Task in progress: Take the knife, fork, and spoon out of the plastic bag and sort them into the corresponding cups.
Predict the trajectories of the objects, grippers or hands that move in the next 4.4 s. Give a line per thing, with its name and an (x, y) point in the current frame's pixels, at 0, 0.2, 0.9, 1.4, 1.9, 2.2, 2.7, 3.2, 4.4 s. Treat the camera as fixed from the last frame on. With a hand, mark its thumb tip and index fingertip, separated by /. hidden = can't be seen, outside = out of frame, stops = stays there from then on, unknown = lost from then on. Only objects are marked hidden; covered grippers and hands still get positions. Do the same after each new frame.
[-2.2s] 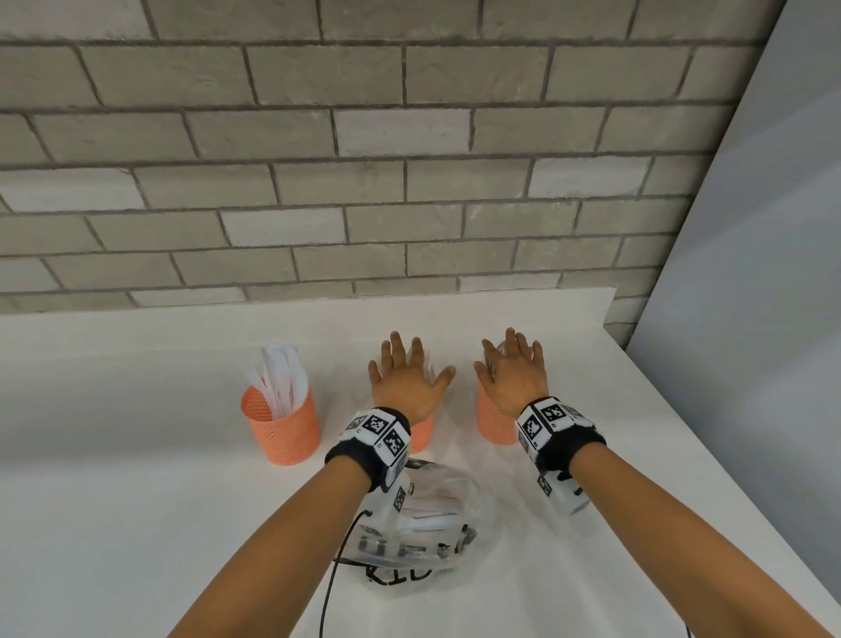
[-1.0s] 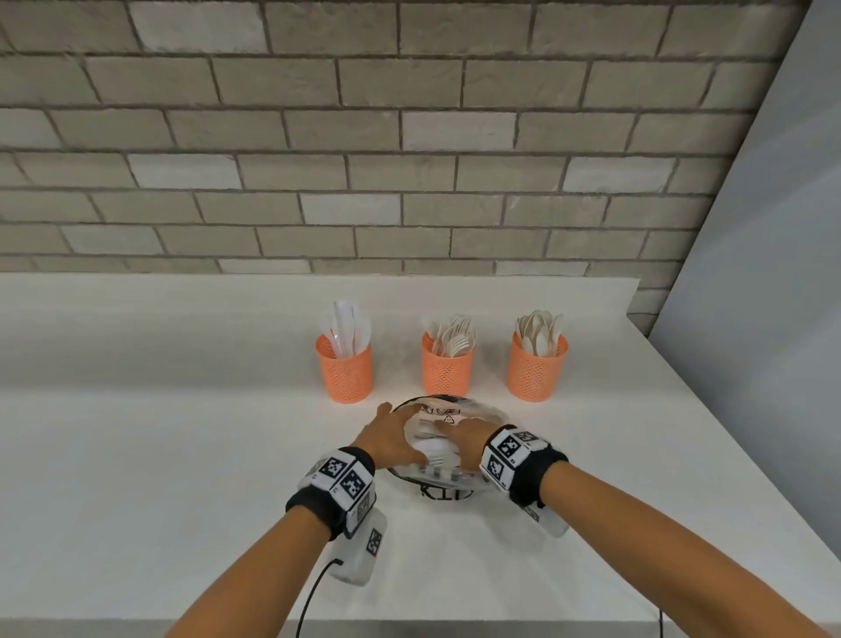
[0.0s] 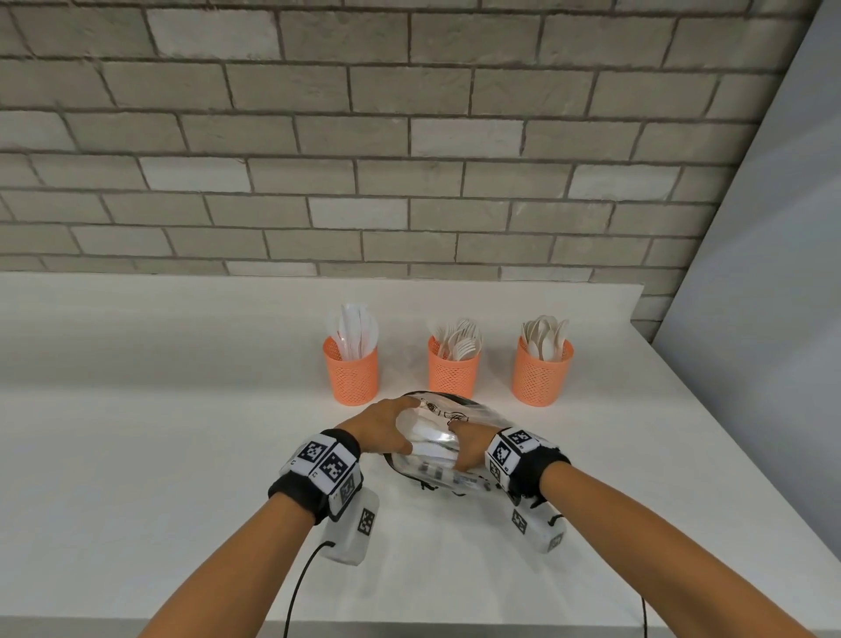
clear printed plastic bag: (447, 443) (447, 446) (447, 435) (450, 432) (452, 436) (448, 434) (445, 432) (478, 424) (478, 424)
bunch of white plastic cutlery: (434, 441) (435, 451) (435, 426) (435, 421) (440, 416) (437, 410) (483, 356) (502, 296) (499, 335)
left hand: (407, 449)/(416, 400) (408, 450)/(418, 401) (400, 437)/(414, 393) (401, 427)/(418, 400) (398, 426)/(410, 398) (400, 426)/(408, 393) (421, 382)/(425, 382) (441, 348)/(484, 369) (466, 310)/(471, 307)
right hand: (452, 467)/(449, 432) (454, 467)/(446, 442) (445, 443)/(447, 422) (441, 444)/(441, 429) (443, 438)/(443, 421) (440, 433)/(436, 413) (456, 337)/(457, 346) (473, 280)/(480, 285) (467, 326)/(469, 333)

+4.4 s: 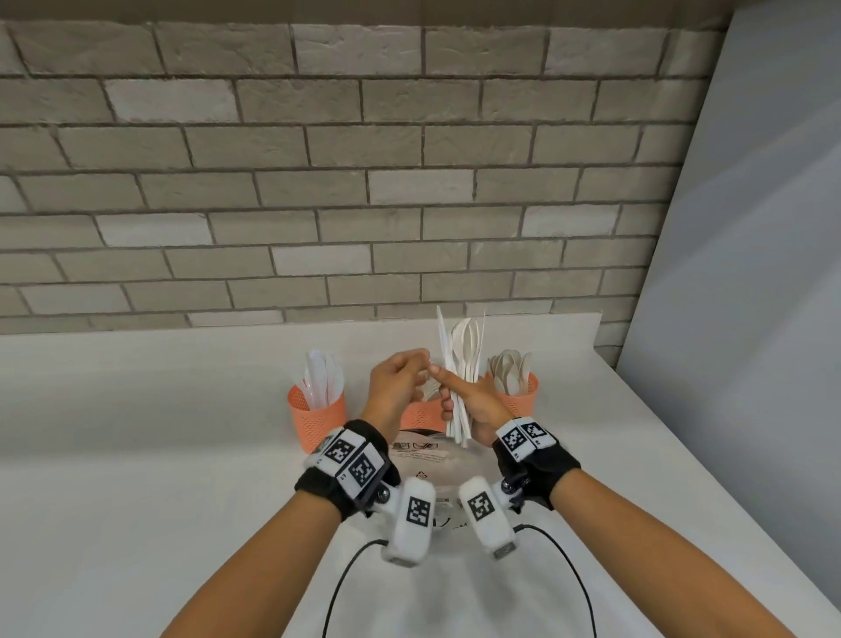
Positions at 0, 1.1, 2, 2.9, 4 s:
bunch of white plastic cutlery: (460, 375) (460, 389) (450, 374) (451, 370) (441, 385)
few white plastic knives: hidden (393, 371) (409, 356) (422, 318) (412, 291)
left hand: (426, 353)/(430, 349) (378, 347)/(387, 340) (433, 336)/(428, 342) (439, 314)/(443, 325) (426, 298)/(422, 315)
right hand: (428, 368)/(431, 376) (434, 396)/(437, 401) (444, 382)/(455, 377) (432, 376)/(439, 387) (417, 377)/(426, 395)

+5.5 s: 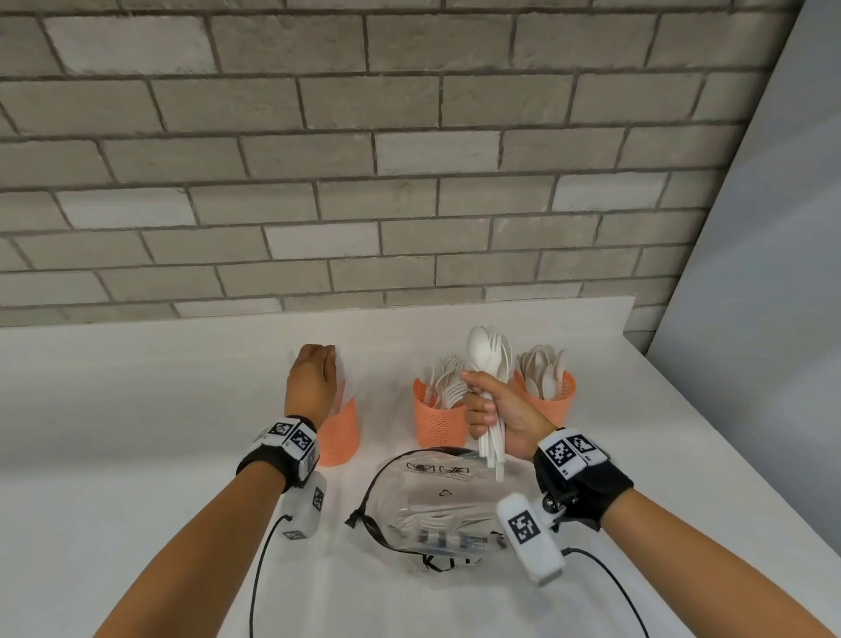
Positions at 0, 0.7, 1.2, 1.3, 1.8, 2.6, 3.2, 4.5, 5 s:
bunch of white plastic cutlery: (490, 397) (461, 406) (465, 400) (473, 389) (482, 398) (488, 399) (499, 393) (519, 388) (516, 388)
few white plastic forks: hidden hidden hidden hidden hidden hidden (433, 332) (436, 292) (472, 344)
left hand: (328, 352)/(332, 351) (480, 373)/(482, 378) (485, 360)/(474, 361) (481, 350)/(455, 342) (470, 365)/(452, 351) (467, 342)/(448, 352) (475, 332)/(452, 327) (430, 252)/(435, 262) (495, 345)/(494, 358)
right hand: (459, 372)/(480, 389) (425, 410)/(443, 415) (431, 405)/(438, 410) (445, 398)/(451, 408) (447, 402)/(451, 406) (453, 405)/(463, 413) (468, 394)/(475, 396) (492, 387)/(500, 402) (480, 375)/(484, 390)

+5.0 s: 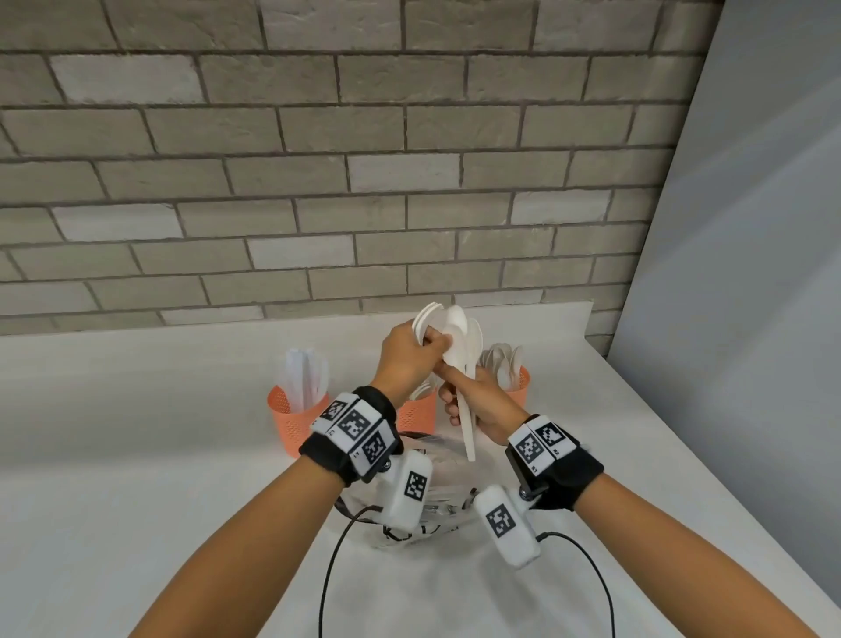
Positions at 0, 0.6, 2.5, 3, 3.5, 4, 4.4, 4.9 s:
bunch of white plastic cutlery: (463, 372) (519, 338) hidden hidden hidden hidden hidden hidden
few white plastic forks: (424, 334) (392, 316) hidden hidden hidden hidden hidden hidden
left hand: (445, 335)/(443, 346) (410, 276)/(406, 302) unknown
right hand: (432, 362)/(435, 375) (491, 326)/(502, 352) unknown

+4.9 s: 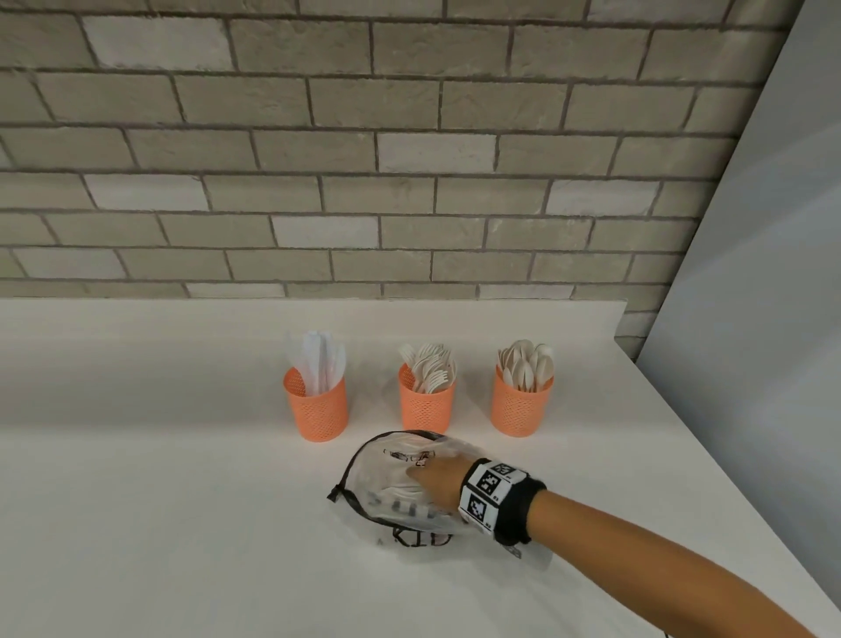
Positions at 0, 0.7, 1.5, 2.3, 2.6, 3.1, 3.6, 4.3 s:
clear printed plastic bag: hidden hidden hidden (434, 539) (440, 540) (425, 514) (417, 513) (410, 520)
bunch of white plastic cutlery: hidden hidden hidden (408, 519) (409, 520) (405, 502) (399, 494) (399, 500)

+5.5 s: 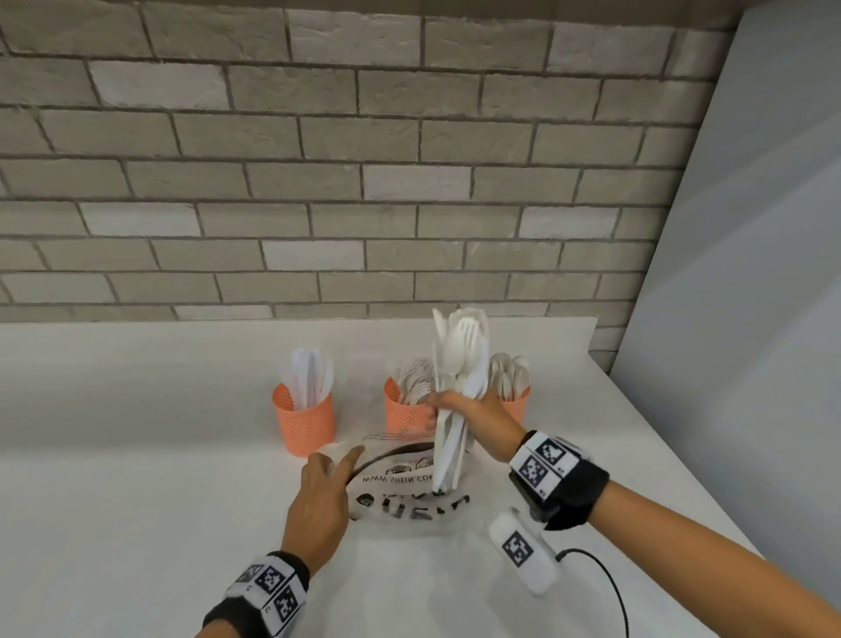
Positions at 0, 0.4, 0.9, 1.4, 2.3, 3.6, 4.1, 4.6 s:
clear printed plastic bag: (407, 484) (402, 507) (393, 531) stops
bunch of white plastic cutlery: (457, 392) (512, 381) (482, 338) (455, 349) (455, 351) (474, 379) (462, 381) (469, 393)
few white plastic knives: hidden hidden hidden hidden hidden (371, 227) (430, 298) (403, 278)
left hand: (340, 489)/(358, 443) (340, 502)/(357, 472) (389, 393)/(427, 424) (436, 399)/(464, 397) (428, 375)/(467, 388) (381, 235)/(399, 243) (444, 302)/(438, 306) (397, 247)/(416, 276)
right hand: (426, 400)/(428, 397) (482, 372)/(489, 365) (455, 333)/(460, 331) (420, 351)/(432, 351) (422, 376)/(432, 359) (449, 401)/(463, 382) (440, 411)/(443, 400) (444, 416)/(448, 404)

